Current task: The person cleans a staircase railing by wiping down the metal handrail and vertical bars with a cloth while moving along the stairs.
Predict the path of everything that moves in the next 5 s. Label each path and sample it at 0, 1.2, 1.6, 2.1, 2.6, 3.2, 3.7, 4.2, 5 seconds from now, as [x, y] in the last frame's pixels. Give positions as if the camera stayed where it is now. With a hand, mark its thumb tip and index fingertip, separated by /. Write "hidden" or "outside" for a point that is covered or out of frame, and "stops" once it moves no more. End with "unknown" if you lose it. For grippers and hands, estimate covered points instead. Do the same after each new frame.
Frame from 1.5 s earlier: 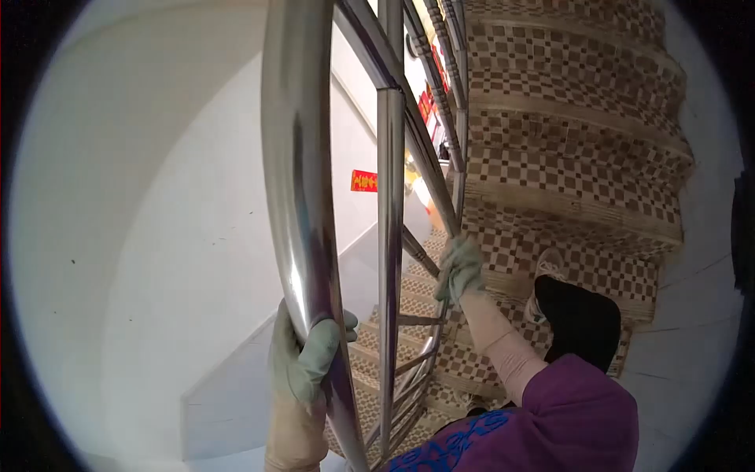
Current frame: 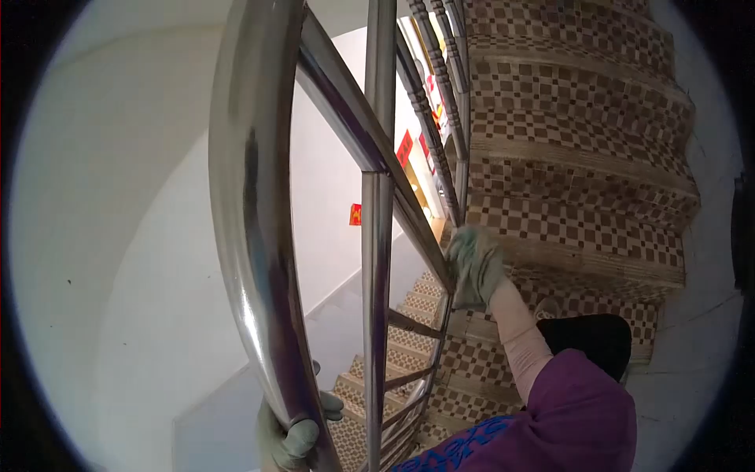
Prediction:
teal cleaning cloth: [472, 267] [471, 238] [468, 144] [419, 135] [445, 220] [467, 227] [323, 209] [320, 444] [327, 468]
left hand: [323, 432]/[297, 367] [317, 430]/[303, 374] [315, 422]/[304, 370] [313, 432]/[307, 372] [316, 431]/[309, 366] [313, 423]/[307, 362] [237, 411]/[237, 371] [225, 447]/[229, 426] outside/[291, 460]
right hand: [468, 224]/[461, 229] [455, 209]/[455, 211] [456, 109]/[455, 98] [394, 76]/[399, 47] [444, 194]/[447, 187] [469, 186]/[471, 177] [166, 133]/[181, 91] [310, 466]/[319, 461] outside/[265, 464]

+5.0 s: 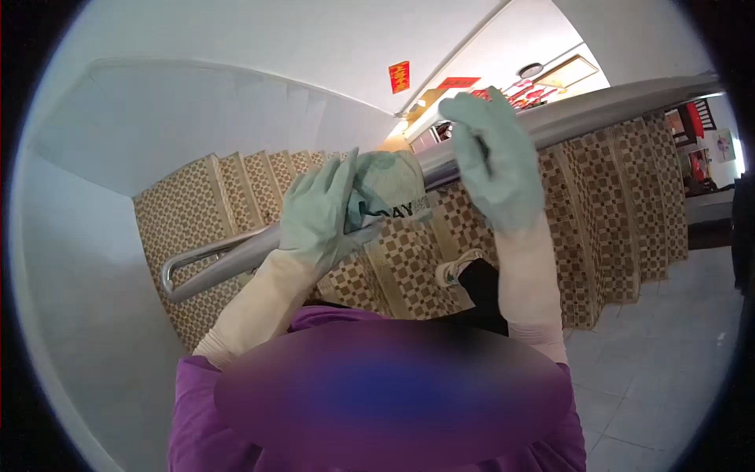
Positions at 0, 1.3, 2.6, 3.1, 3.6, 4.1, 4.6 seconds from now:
teal cleaning cloth: [385, 189] [280, 219] [258, 247] [328, 222] [551, 141] [466, 176] [321, 231]
left hand: [370, 219]/[354, 145] [298, 233]/[293, 200] [348, 245]/[338, 194] [329, 246]/[322, 185] [525, 168]/[516, 103] [479, 208]/[500, 170] [360, 234]/[353, 201]
right hand: [463, 122]/[458, 116] [589, 60]/[598, 56] [599, 70]/[600, 60] [595, 62]/[600, 56] [605, 64]/[600, 65] [614, 78]/[612, 66] [613, 81]/[614, 72]

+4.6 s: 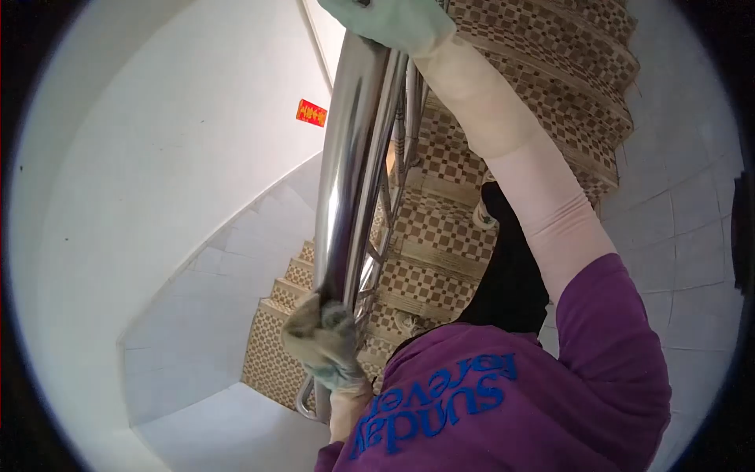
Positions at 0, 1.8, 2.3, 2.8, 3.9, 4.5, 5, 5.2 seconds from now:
teal cleaning cloth: [319, 330] hidden hidden [375, 268] [335, 338] [359, 244] [380, 224] [421, 185]

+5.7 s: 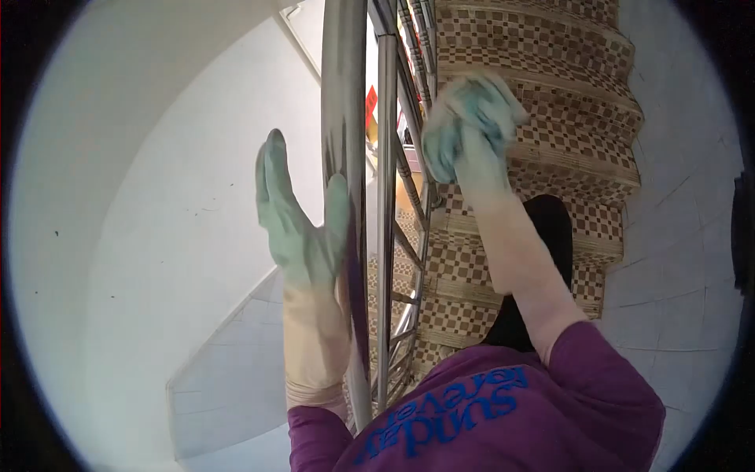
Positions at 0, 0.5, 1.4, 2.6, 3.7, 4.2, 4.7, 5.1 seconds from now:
teal cleaning cloth: [470, 118] [382, 99] [464, 164] [480, 210] [447, 188] [398, 246] [403, 303] [402, 274]
left hand: [347, 181]/[297, 139] [345, 176]/[323, 147] [454, 189]/[434, 161] [489, 250]/[487, 230] [369, 182]/[320, 171] [359, 198]/[314, 169] [358, 192]/[314, 167] [364, 196]/[307, 167]
right hand: [451, 115]/[443, 105] [379, 107]/[389, 79] [473, 149]/[435, 143] [452, 199]/[456, 178] [446, 179]/[439, 187] [392, 230]/[378, 224] [390, 273]/[390, 268] [403, 237]/[396, 227]

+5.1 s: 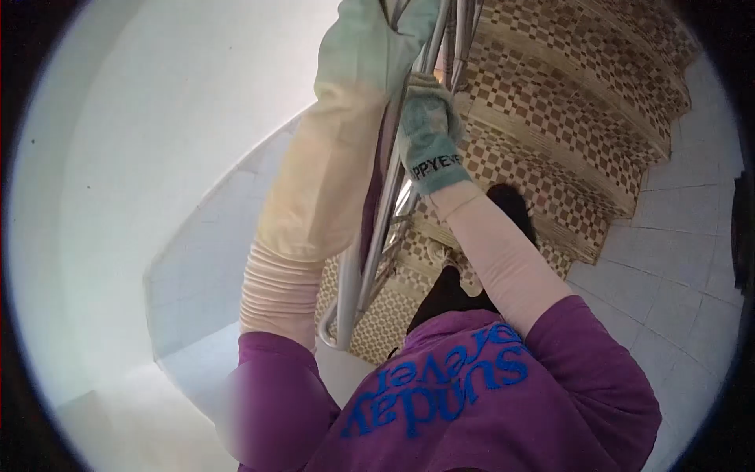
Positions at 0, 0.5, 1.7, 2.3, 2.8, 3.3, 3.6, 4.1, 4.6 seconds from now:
teal cleaning cloth: [429, 132] [429, 145] [404, 195] [390, 253] [423, 156] [399, 208] [392, 241] [425, 187] [420, 188]
left hand: outside [382, 244]/[347, 210] [368, 247]/[338, 223] [370, 245]/[336, 218] [368, 256]/[340, 227] [365, 250]/[336, 227] [364, 251]/[336, 225] [365, 254]/[340, 231] [366, 255]/[338, 233]
right hand: [439, 90]/[434, 75] [440, 96]/[434, 81] [418, 184]/[419, 173] [401, 233]/[406, 238] [418, 124]/[424, 121] [387, 187]/[395, 183] [392, 198]/[396, 202] [405, 169]/[412, 152] [409, 148]/[398, 154]

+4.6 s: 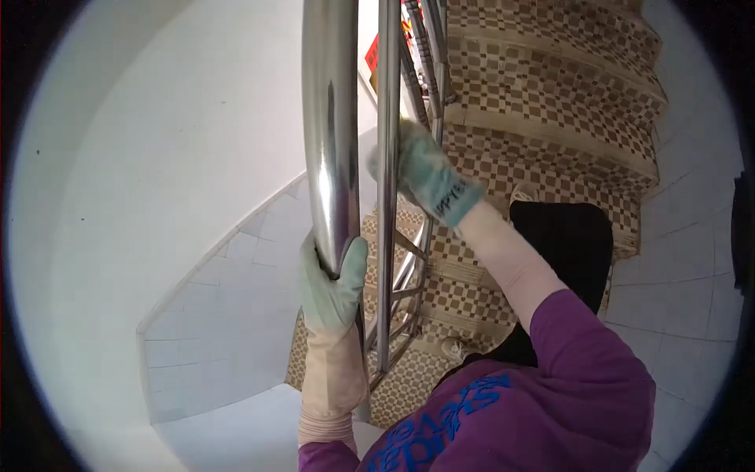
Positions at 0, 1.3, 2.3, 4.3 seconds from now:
teal cleaning cloth: [427, 172] [431, 216] [398, 286] [401, 307]
right hand: [404, 125]/[393, 132] [417, 187]/[423, 191] [346, 291]/[338, 287] [384, 261]/[398, 271]

